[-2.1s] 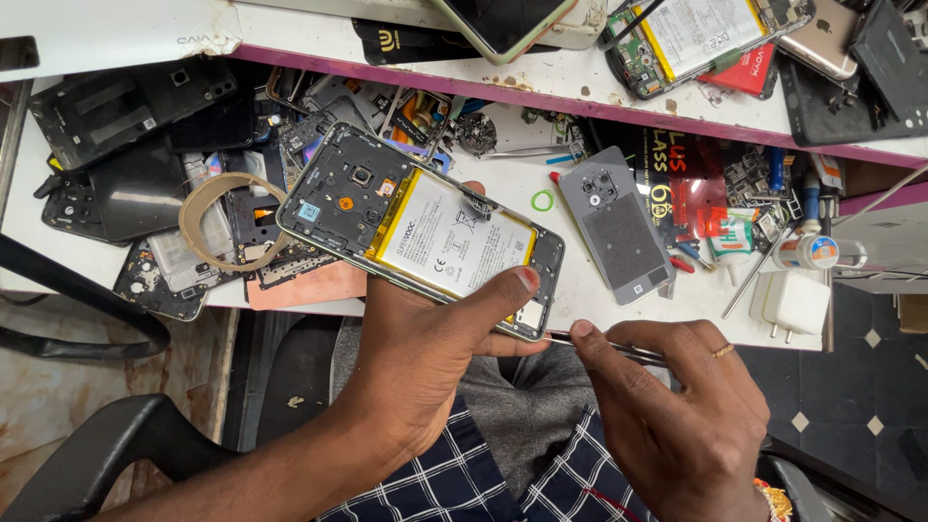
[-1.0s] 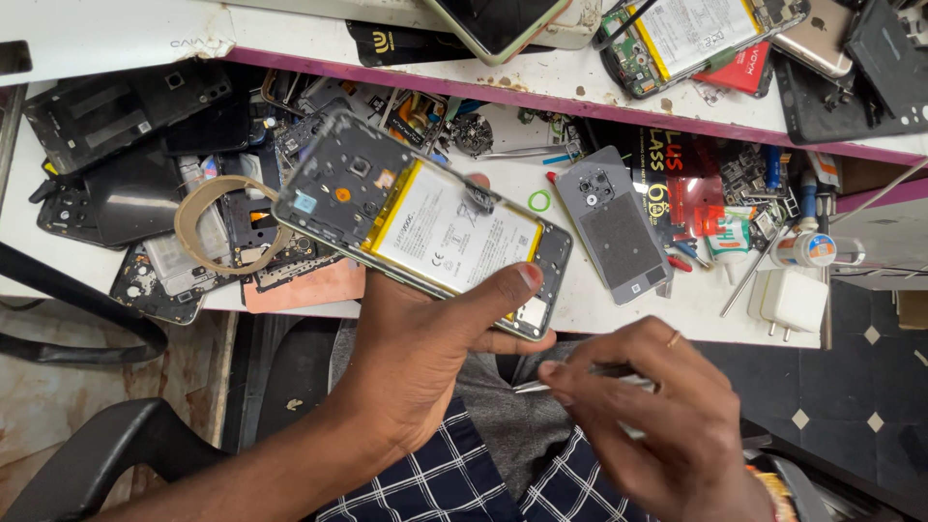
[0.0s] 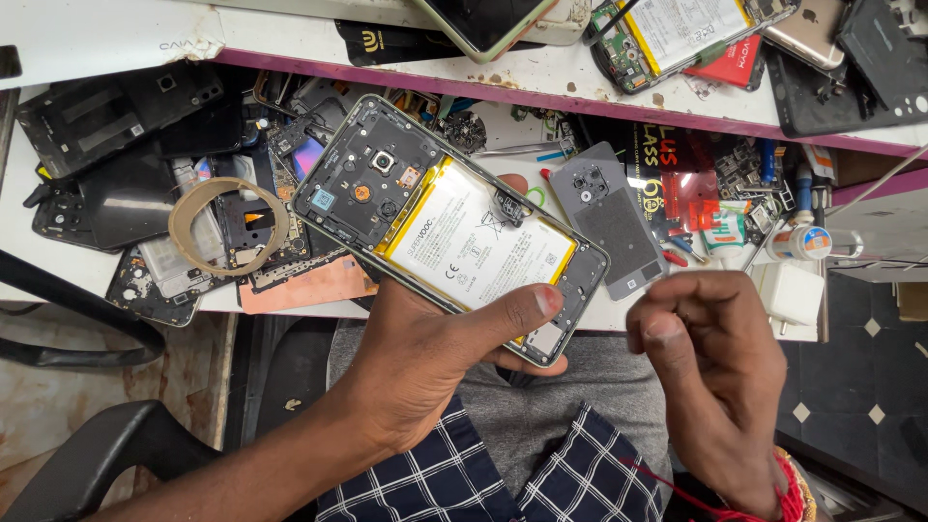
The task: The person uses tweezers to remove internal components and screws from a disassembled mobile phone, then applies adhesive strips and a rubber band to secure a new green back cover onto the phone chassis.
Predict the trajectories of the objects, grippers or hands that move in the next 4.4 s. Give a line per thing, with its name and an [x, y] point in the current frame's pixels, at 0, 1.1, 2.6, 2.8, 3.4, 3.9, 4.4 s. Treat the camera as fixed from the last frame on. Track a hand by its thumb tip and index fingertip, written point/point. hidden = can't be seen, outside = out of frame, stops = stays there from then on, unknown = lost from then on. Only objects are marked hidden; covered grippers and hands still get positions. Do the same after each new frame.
green phone with exposed battery and cracked screen: [451, 232] [528, 316] [564, 384] [567, 388] [565, 390] [558, 384] [570, 362]
left hand: [549, 303]/[516, 193] [590, 382]/[606, 324] [590, 457]/[614, 363] [595, 461]/[619, 375] [583, 459]/[607, 385] [577, 448]/[594, 409] [551, 429]/[562, 406]
right hand: [657, 320]/[657, 299] [647, 308]/[649, 293] [675, 316]/[669, 303] [671, 320]/[669, 304] [658, 319]/[658, 307] [681, 292]/[645, 255] [620, 324]/[627, 244]

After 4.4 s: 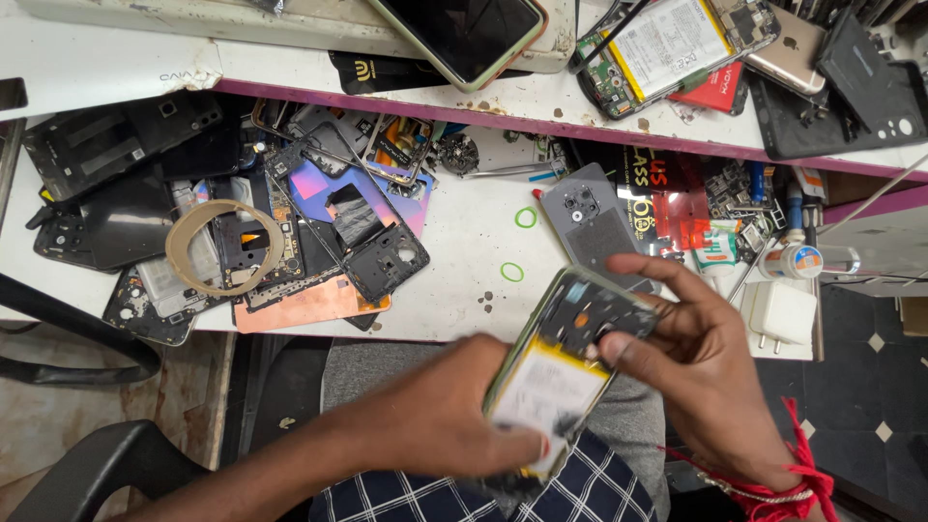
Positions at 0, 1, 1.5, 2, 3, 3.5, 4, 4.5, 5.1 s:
green phone with exposed battery and cracked screen: [560, 383] [485, 365] [505, 415] [505, 415] [499, 398] [488, 402] [479, 399] stops
metal tweezers: hidden hidden [618, 323] [641, 349] [598, 362] [590, 367] stops
left hand: [540, 450]/[552, 427] [513, 311]/[524, 310] [545, 365]/[559, 353] [548, 363]/[563, 356] [553, 363]/[554, 351] [558, 367]/[550, 350] [548, 363]/[534, 353] [548, 363]/[536, 343] [547, 363]/[534, 345]
right hand: [609, 345]/[615, 267] [579, 426]/[550, 361] [612, 329]/[587, 297] [624, 346]/[635, 320] [592, 373]/[585, 354] [581, 380]/[572, 358] stops

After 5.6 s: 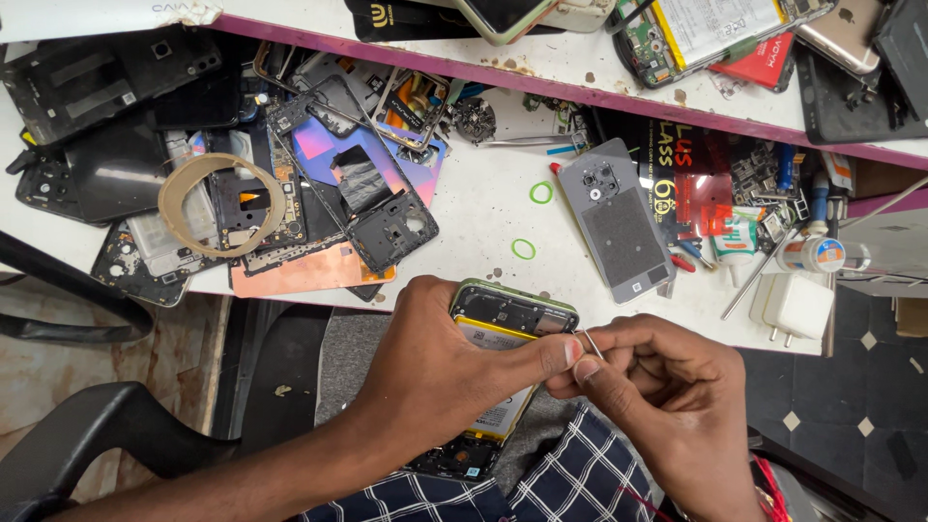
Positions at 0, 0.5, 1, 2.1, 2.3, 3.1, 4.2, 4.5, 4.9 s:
metal tweezers: [597, 352] [595, 353] [597, 353] [608, 351] [608, 350] [644, 339] [610, 353] [605, 359] [604, 341]
left hand: [564, 354]/[539, 342] [562, 353]/[539, 344] [566, 352]/[542, 334] [575, 355]/[560, 332] [576, 355]/[562, 328] [574, 354]/[555, 320] [567, 355]/[534, 343] [569, 357]/[544, 335] [570, 346]/[550, 319]
right hand: [588, 363]/[577, 344] [585, 362]/[575, 341] [588, 363]/[580, 342] [597, 362]/[593, 342] [596, 361]/[594, 337] [604, 325]/[604, 290] [585, 352]/[578, 323] [582, 359]/[574, 328] [587, 341]/[581, 314]

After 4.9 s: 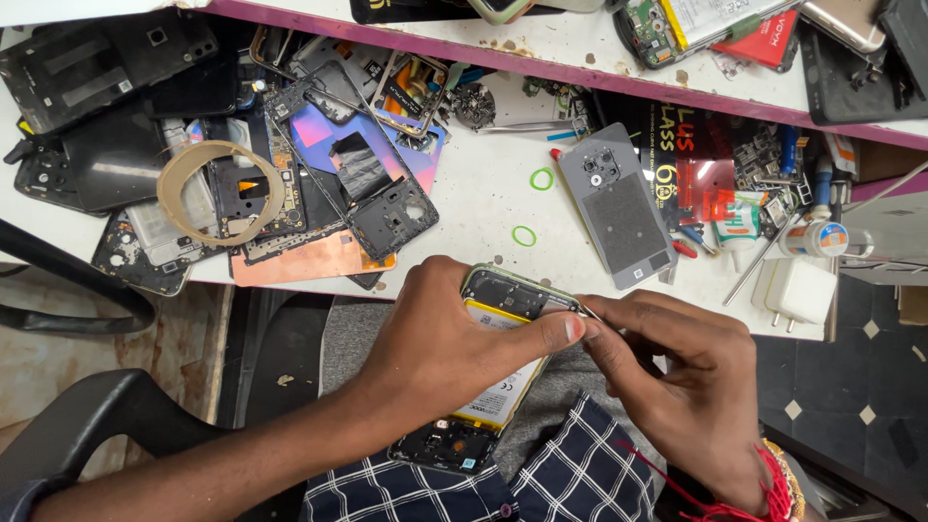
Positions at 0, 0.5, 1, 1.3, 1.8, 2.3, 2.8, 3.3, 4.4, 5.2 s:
green phone with exposed battery and cracked screen: [487, 368] [491, 366] [493, 367] [492, 366] [480, 381] [476, 385] [474, 387] [471, 390] [464, 393] [455, 398]
metal tweezers: [606, 328] [607, 330] [605, 337] [606, 333] [612, 317] [618, 302] [623, 315] hidden [628, 306] [623, 310]
left hand: [571, 332]/[551, 305] [573, 333]/[541, 321] [573, 335]/[533, 329] [568, 337]/[529, 324] [562, 335]/[524, 330] [559, 330]/[532, 310] [558, 329]/[534, 314] [559, 335]/[533, 314] [554, 335]/[533, 308] [554, 346]/[531, 308]
right hand: [588, 328]/[583, 300] [586, 332]/[579, 308] [585, 338]/[576, 317] [585, 336]/[575, 316] [585, 333]/[566, 292] [606, 301]/[607, 293] [599, 315]/[595, 288] [644, 280]/[631, 280] [578, 329]/[578, 305] [577, 335]/[584, 304]

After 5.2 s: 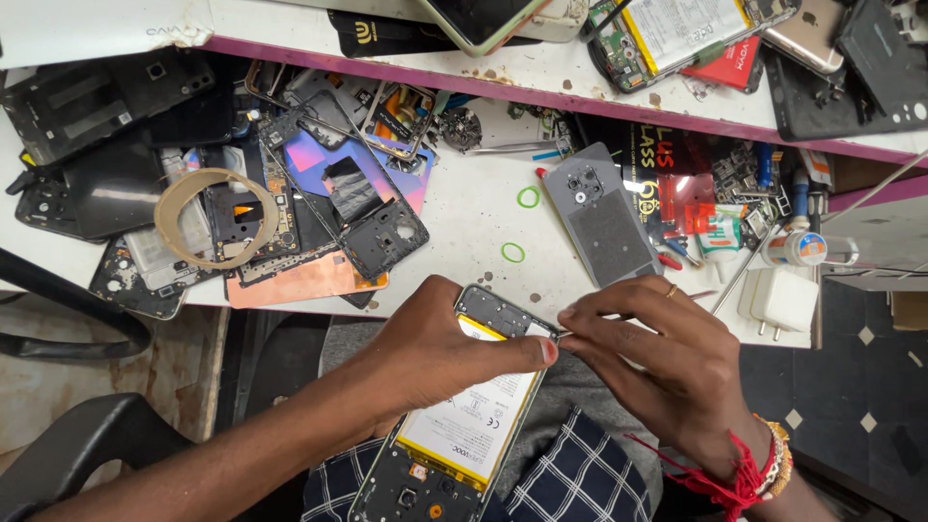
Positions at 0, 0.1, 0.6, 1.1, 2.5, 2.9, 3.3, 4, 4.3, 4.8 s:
green phone with exposed battery and cracked screen: [454, 412] [453, 413] [452, 413] [456, 409] [475, 414] [500, 374] [511, 361] [550, 292] [537, 311] [517, 322]
left hand: [547, 358]/[525, 323] [544, 359]/[529, 328] [545, 360]/[523, 333] [550, 359]/[536, 323] [569, 378]/[549, 337] [569, 367]/[566, 329] [564, 379]/[561, 359] [465, 258]/[474, 170] [489, 245]/[491, 266] [553, 300]/[547, 239]
right hand: [570, 347]/[575, 317] [565, 348]/[565, 322] [571, 352]/[569, 328] [562, 349]/[567, 312] [588, 320]/[588, 366] [592, 355]/[582, 345] [590, 334]/[544, 358] [589, 352]/[570, 337] [575, 363]/[555, 361] [552, 383]/[538, 362]

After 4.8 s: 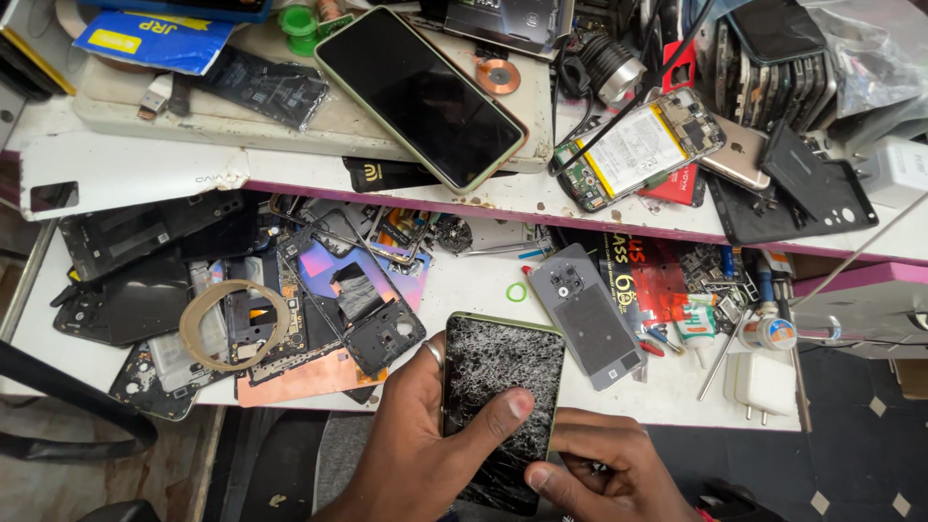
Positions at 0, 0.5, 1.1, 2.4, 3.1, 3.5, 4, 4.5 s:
green phone with exposed battery and cracked screen: [497, 413] [510, 431] [502, 429] [445, 401] [422, 428] [421, 435] [429, 423] [427, 410]
metal tweezers: hidden hidden hidden [617, 386] [549, 377] [552, 344] [563, 334] [541, 330]
left hand: [519, 394]/[515, 338] [514, 400]/[517, 369] [512, 393]/[524, 366] [451, 319]/[478, 341] [412, 309]/[495, 373] [405, 310]/[534, 380] [398, 295]/[554, 362] [386, 299]/[495, 335]
right hand: [538, 473]/[524, 451] [547, 478]/[533, 479] [544, 490]/[533, 498] [616, 326]/[609, 292] [579, 325]/[560, 307] [618, 320]/[602, 311] [591, 331]/[587, 317] [560, 375]/[556, 353]

